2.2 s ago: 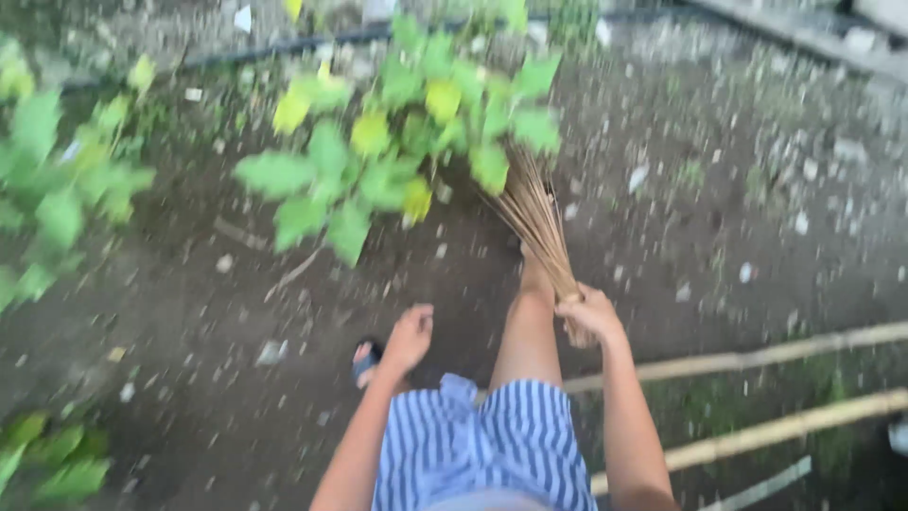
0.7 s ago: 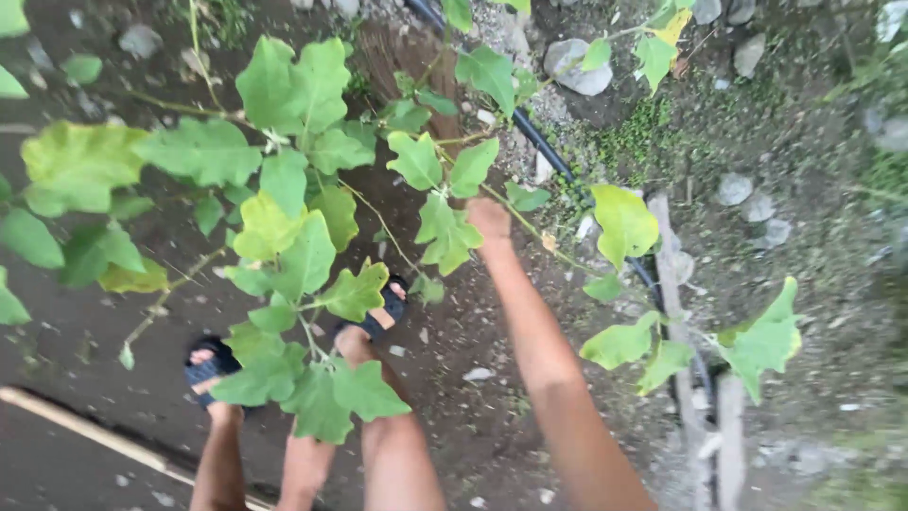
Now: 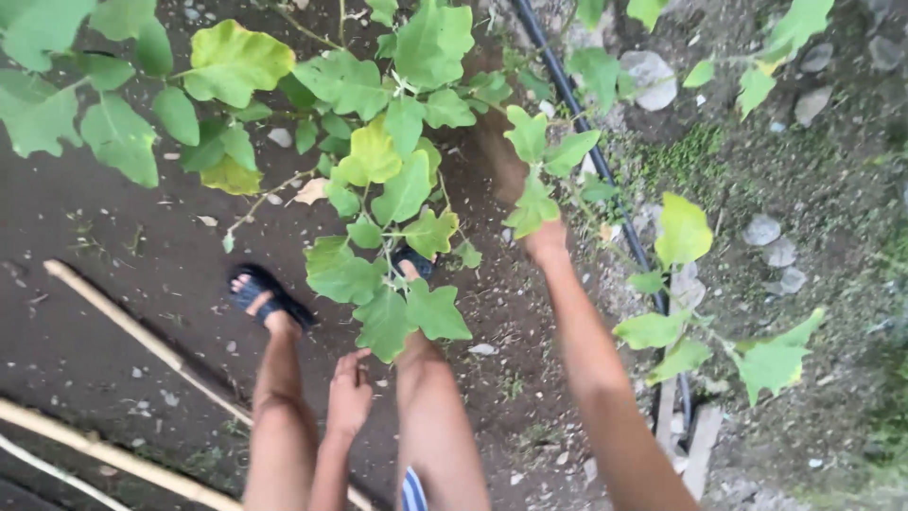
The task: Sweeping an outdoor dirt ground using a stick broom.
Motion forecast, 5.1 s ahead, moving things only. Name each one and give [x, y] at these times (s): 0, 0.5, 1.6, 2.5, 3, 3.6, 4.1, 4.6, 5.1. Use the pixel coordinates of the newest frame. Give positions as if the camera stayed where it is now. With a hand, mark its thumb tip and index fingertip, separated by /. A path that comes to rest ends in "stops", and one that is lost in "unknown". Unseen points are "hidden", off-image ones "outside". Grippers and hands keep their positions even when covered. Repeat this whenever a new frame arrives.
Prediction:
stick broom: [504, 163] [467, 294] outside outside outside outside outside outside outside
left hand: [360, 372]/[366, 351] [324, 401]/[335, 377] [154, 481]/[160, 455] [37, 319]/[37, 287] outside [16, 16]/[30, 4] [24, 1]/outside outside [28, 22]/[43, 8]
right hand: [520, 229]/[527, 211] [450, 351]/[466, 330] [18, 427]/[50, 372] outside outside outside outside outside outside

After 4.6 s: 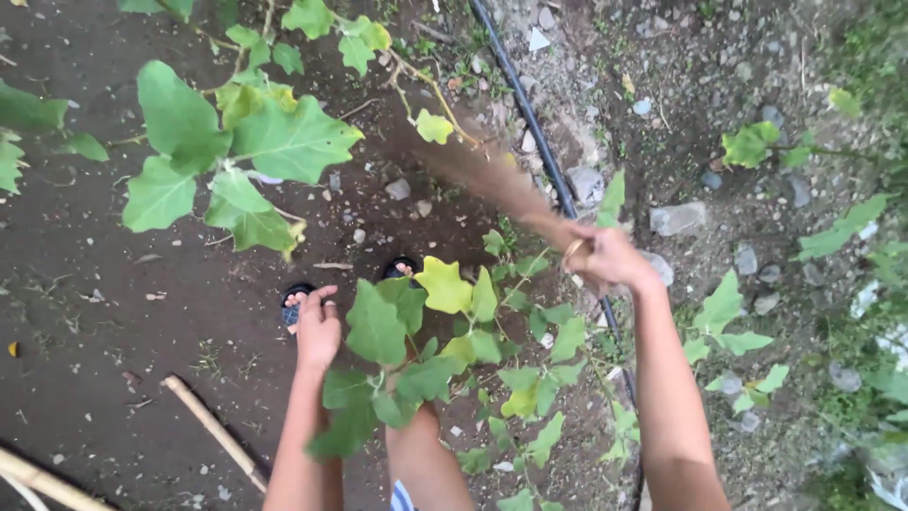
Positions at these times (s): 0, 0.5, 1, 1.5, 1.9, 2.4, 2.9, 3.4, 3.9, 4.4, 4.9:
stick broom: [508, 192] [452, 197] [514, 224] [519, 203] [502, 186] [457, 198] [458, 175] [469, 170] [413, 200] [179, 280] [282, 370]
left hand: [329, 304]/[332, 289] [323, 324]/[327, 309] [335, 321]/[338, 305] [343, 320]/[347, 304] [329, 303]/[334, 283] [313, 322]/[317, 306] [311, 322]/[313, 309] [308, 320]/[310, 305] [303, 342]/[303, 322] [240, 392]/[237, 376] [139, 471]/[142, 453]
right hand: [564, 272]/[556, 231] [533, 252]/[517, 215] [557, 275]/[557, 243] [555, 266]/[556, 244] [592, 261]/[581, 221] [534, 248]/[521, 212] [483, 231]/[485, 206] [488, 225]/[496, 194] [474, 249]/[461, 207] [215, 344]/[229, 309] [283, 460]/[298, 438]

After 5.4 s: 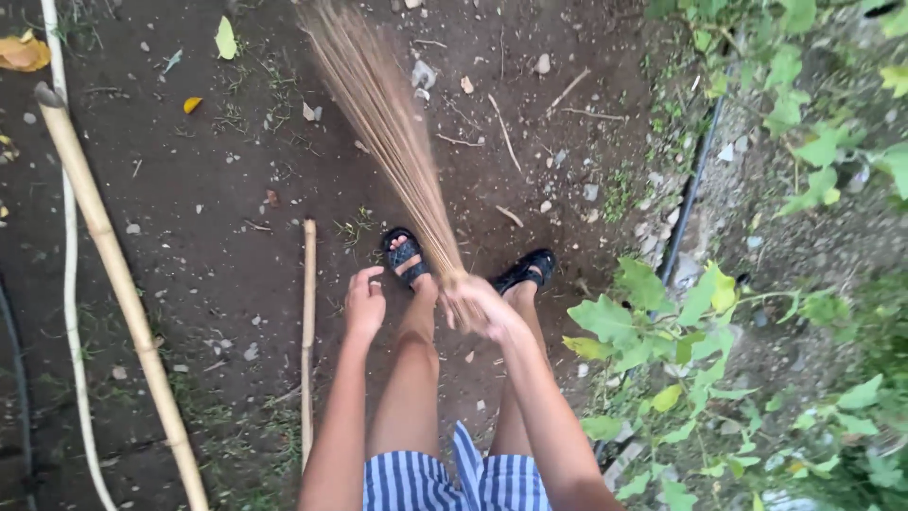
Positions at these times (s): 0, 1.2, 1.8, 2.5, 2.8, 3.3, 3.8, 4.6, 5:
stick broom: [400, 163] [410, 92] outside outside outside outside outside outside outside
left hand: [374, 284]/[378, 268] [346, 212]/[349, 202] [343, 135]/[341, 122] [335, 29]/[338, 17] outside outside outside outside outside
right hand: [451, 290]/[446, 285] [414, 109]/[424, 121] [405, 28]/[412, 41] [529, 20]/[530, 25] outside outside outside outside outside

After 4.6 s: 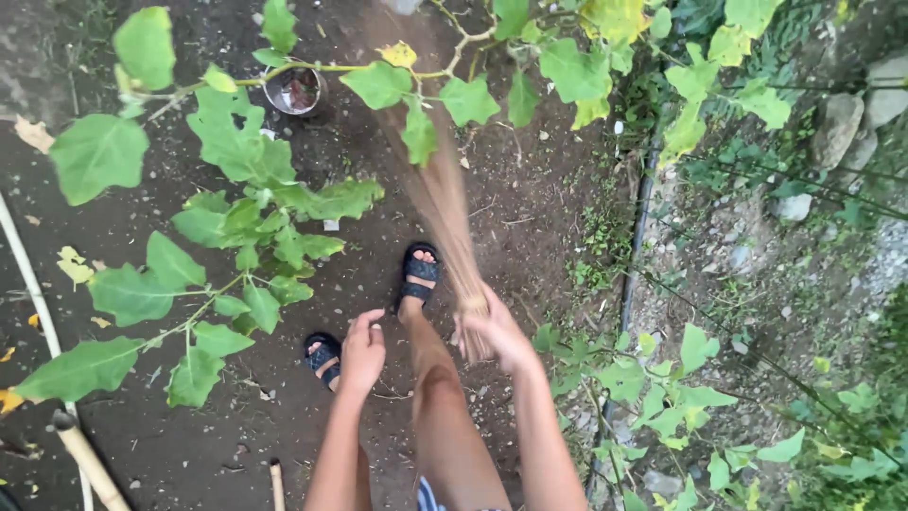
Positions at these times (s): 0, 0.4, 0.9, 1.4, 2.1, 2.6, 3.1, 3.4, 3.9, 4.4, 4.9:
stick broom: [444, 213] [382, 188] [403, 289] [295, 396] outside [33, 452] outside outside outside outside outside
left hand: [375, 327]/[377, 312] [361, 348]/[364, 332] [348, 375]/[349, 359] [318, 466]/[314, 451] outside outside/[308, 508] outside [227, 506]/[224, 503] outside outside outside
right hand: [461, 320]/[467, 277] [396, 271]/[393, 266] [395, 345]/[398, 345] [306, 462]/[310, 462] outside [86, 463]/[95, 459] outside outside outside outside outside

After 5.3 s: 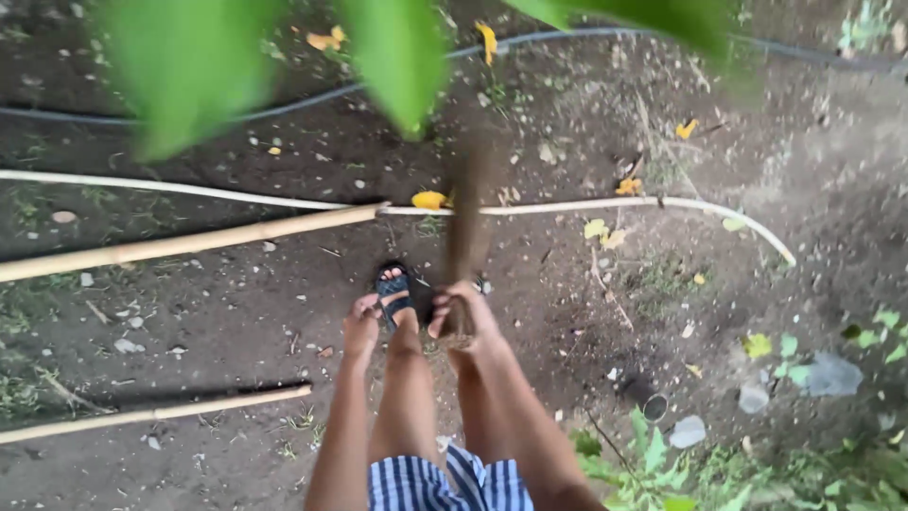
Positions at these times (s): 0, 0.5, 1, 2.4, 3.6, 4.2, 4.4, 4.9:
stick broom: [464, 234] [601, 257] [315, 197] [379, 87] [510, 62] [542, 109] [630, 132] [655, 166]
left hand: [373, 307]/[373, 294] [426, 300]/[427, 288] [331, 294]/[333, 289] [350, 239]/[351, 229] [396, 175]/[397, 168] [447, 178]/[448, 172] [511, 173]/[513, 164] [572, 197]/[573, 186]
right hand: [450, 285]/[440, 288] [586, 283]/[576, 292] [344, 257]/[342, 267] [385, 119]/[380, 126] [508, 110]/[500, 117] [549, 165]/[542, 165] [655, 185]/[647, 187] [638, 216]/[622, 214]

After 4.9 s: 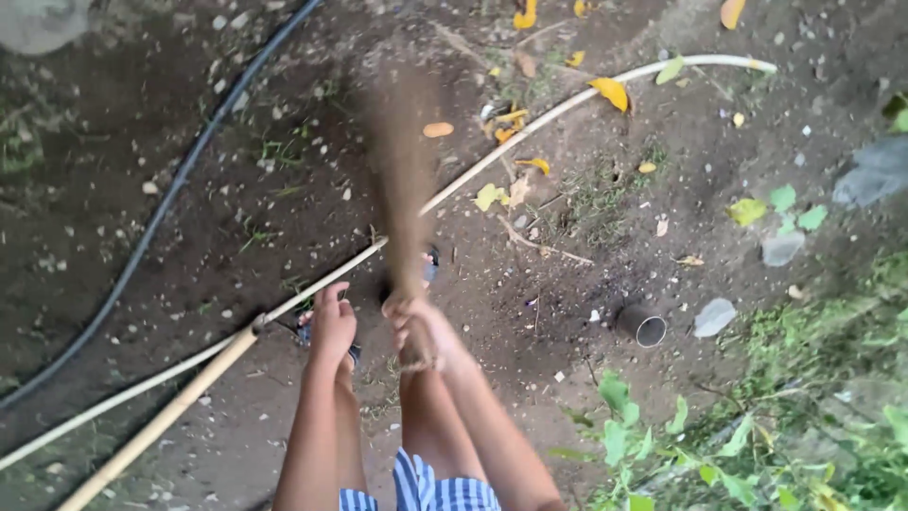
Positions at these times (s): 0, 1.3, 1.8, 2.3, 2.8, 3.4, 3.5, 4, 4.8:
stick broom: [403, 220] [505, 322] [619, 120] [577, 92] [606, 161] [655, 111] [676, 102] [558, 377] [640, 337]
left hand: [343, 302]/[343, 283] [473, 102]/[484, 102] [454, 89]/[464, 93] [443, 54]/[452, 57] [509, 62]/[519, 71] [498, 79]/[502, 85] [510, 73]/[513, 80] [602, 185]/[602, 187] [596, 234]/[600, 233]
right hand: [403, 306]/[391, 307] [485, 299]/[478, 301] [569, 138]/[558, 123] [573, 75]/[565, 82] [538, 172]/[530, 171] [602, 137]/[588, 132] [608, 159]/[596, 148] [539, 353]/[535, 351] [621, 315]/[613, 312]

